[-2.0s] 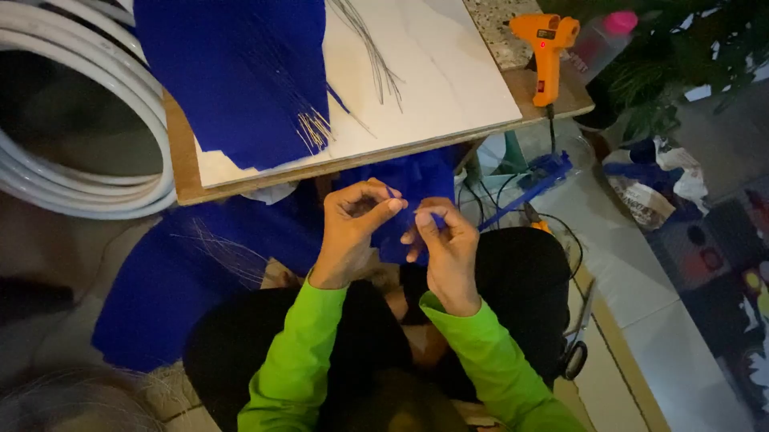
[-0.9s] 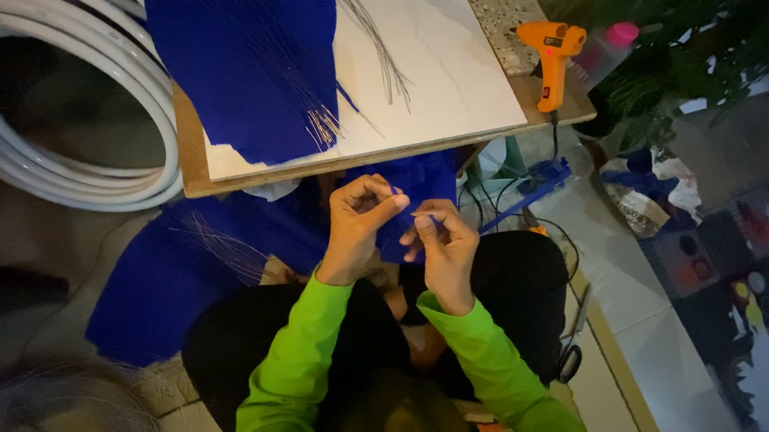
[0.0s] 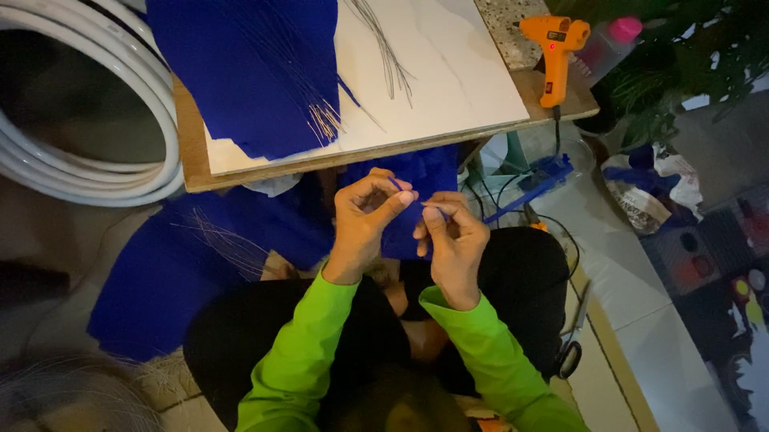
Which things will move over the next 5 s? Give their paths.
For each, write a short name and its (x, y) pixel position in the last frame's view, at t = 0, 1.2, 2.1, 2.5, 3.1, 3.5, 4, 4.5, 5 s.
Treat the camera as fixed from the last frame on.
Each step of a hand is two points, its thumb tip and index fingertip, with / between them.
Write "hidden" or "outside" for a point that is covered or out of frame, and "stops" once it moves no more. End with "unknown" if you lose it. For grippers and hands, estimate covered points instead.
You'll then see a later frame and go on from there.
thin wire wrapped in blue paper: (415, 198) (418, 202) (411, 204) (406, 201) (406, 205) (407, 205) (417, 207) (412, 214) (407, 213)
right hand: (429, 203)/(420, 207) (430, 211)/(421, 216) (421, 206)/(417, 213) (415, 206)/(412, 208) (422, 211)/(418, 213) (405, 215)/(413, 207) (414, 214)/(416, 216) (417, 222)/(415, 222) (414, 222)/(415, 230)

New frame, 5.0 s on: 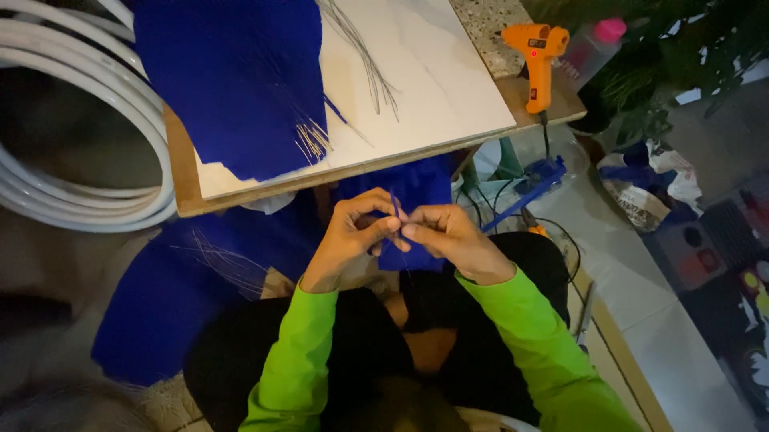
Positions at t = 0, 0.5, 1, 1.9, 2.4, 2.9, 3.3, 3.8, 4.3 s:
orange hot glue gun: (537, 52) (537, 52) (537, 52) (537, 52) (537, 52) (559, 62) (491, 243) (463, 252) (462, 252)
thin wire wrapped in blue paper: (399, 221) (400, 222) (408, 222) (405, 216) (406, 219) (376, 199) (376, 203) (383, 206) (383, 206)
left hand: (399, 218)/(399, 221) (406, 215)/(399, 218) (407, 216)/(409, 218) (405, 215)/(404, 214) (408, 212)/(405, 214) (380, 200)/(376, 202) (379, 200)/(373, 199) (386, 207)/(381, 205) (386, 206)/(384, 203)
right hand: (408, 230)/(408, 238) (405, 231)/(404, 234) (405, 231)/(412, 236) (412, 222)/(413, 227) (449, 162)/(476, 140) (533, 75)/(537, 79) (478, 257)/(487, 242) (455, 264)/(463, 267) (452, 266)/(471, 272)

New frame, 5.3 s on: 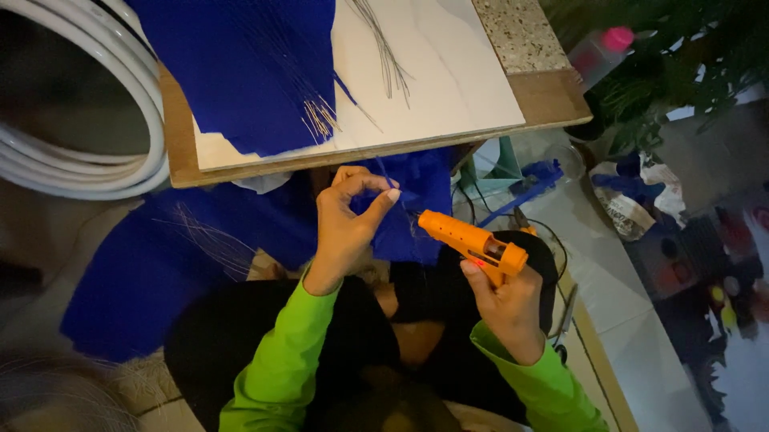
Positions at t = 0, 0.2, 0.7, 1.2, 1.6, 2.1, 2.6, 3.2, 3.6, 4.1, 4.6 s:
orange hot glue gun: (478, 247) (478, 247) (479, 243) (630, 130) (564, 43) (573, 40) stops
thin wire wrapped in blue paper: (394, 191) (394, 190) (393, 188) (396, 187) (395, 190) (399, 194) (405, 196) (412, 192) (409, 192) (410, 204) (410, 198)
left hand: (395, 193)/(392, 189) (395, 191)/(391, 189) (394, 188)/(391, 185) (398, 187)/(391, 183) (397, 193)/(391, 190) (401, 192)/(393, 192) (408, 195)/(403, 194) (410, 191)/(402, 190) (408, 188)/(400, 191) (411, 199)/(407, 196) (415, 188)/(405, 197)
right hand: (463, 263)/(483, 266) (460, 261)/(480, 268) (463, 257)/(482, 281) (624, 145)/(582, 140) (548, 61)/(551, 62) (565, 117)/(565, 107) (420, 202)/(412, 206) (426, 187)/(426, 191) (427, 192)/(420, 201) (429, 197)/(423, 204) (422, 200)/(416, 208)

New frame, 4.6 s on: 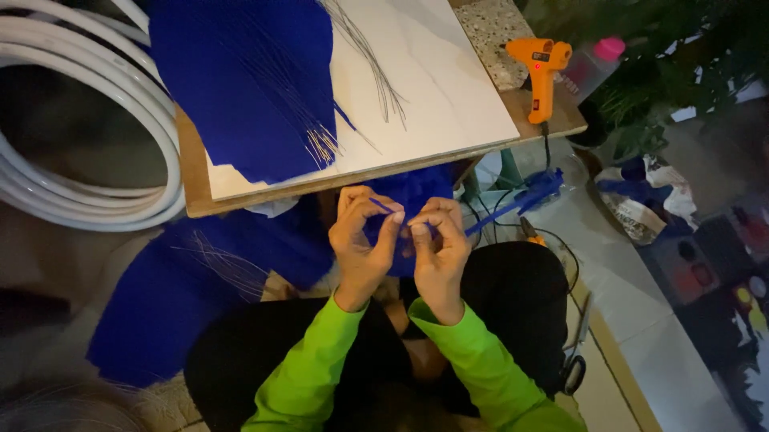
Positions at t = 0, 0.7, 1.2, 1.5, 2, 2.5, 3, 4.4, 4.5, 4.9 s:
right hand: (413, 218)/(410, 227) (409, 218)/(402, 226) (414, 215)/(411, 227) (415, 212)/(411, 225) (404, 218)/(402, 217) (412, 213)/(409, 223) (412, 219)/(407, 225) (405, 217)/(410, 211) (403, 216)/(409, 212) (403, 224)/(408, 206)

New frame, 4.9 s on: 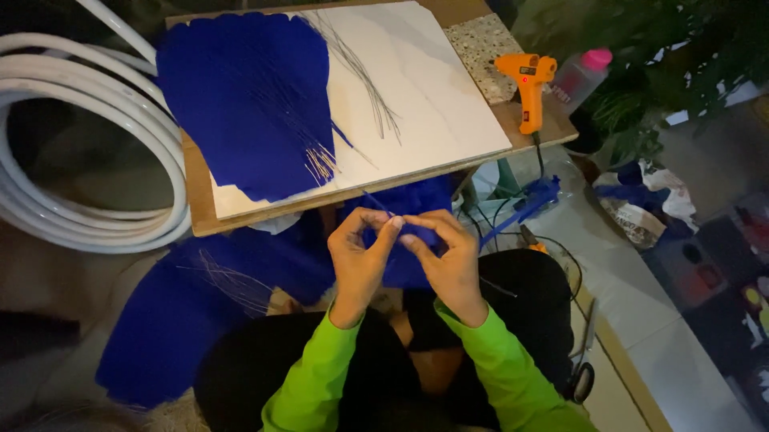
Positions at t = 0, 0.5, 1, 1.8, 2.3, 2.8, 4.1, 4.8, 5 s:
left hand: (403, 219)/(394, 225) (409, 221)/(398, 221) (406, 229)/(398, 214) (376, 205)/(380, 202) (373, 206)/(376, 210) (407, 230)/(405, 225) (401, 223)/(391, 226) (400, 230)/(398, 226) (399, 232)/(396, 229)
right hand: (400, 236)/(404, 218) (409, 229)/(411, 226) (409, 241)/(409, 245) (404, 238)/(405, 240) (404, 238)/(406, 240) (408, 236)/(410, 237) (401, 240)/(404, 234) (403, 239)/(402, 241) (405, 243)/(404, 242)

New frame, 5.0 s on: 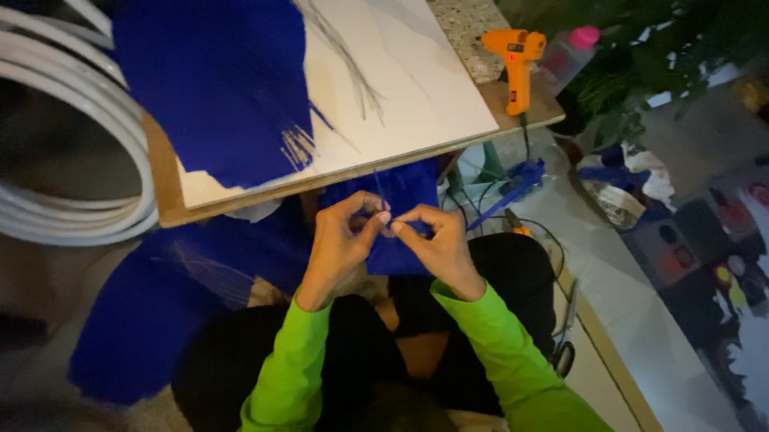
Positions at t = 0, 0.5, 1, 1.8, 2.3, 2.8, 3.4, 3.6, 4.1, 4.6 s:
orange hot glue gun: (515, 58) (519, 57) (500, 194) (438, 254) (441, 256) (441, 256) (442, 257) (441, 259) (481, 248) (609, 37)
thin wire wrapped in blue paper: (387, 216) (372, 207) (356, 207) (365, 214) (367, 215) (366, 213) (365, 213) (363, 211) (363, 206) (379, 209)
left hand: (387, 215)/(384, 212) (373, 211)/(371, 209) (359, 204)/(354, 207) (367, 212)/(364, 211) (370, 214)/(364, 213) (367, 211)/(361, 212) (365, 209)/(361, 209) (365, 207)/(362, 211) (365, 202)/(362, 206) (376, 214)/(375, 208)
right hand: (393, 227)/(393, 225) (510, 79)/(541, 52) (499, 206)/(489, 200) (433, 265)/(456, 285) (434, 269)/(456, 283) (432, 271)/(455, 285) (429, 269)/(460, 289) (429, 273)/(456, 291) (483, 256)/(464, 261) (591, 52)/(584, 56)

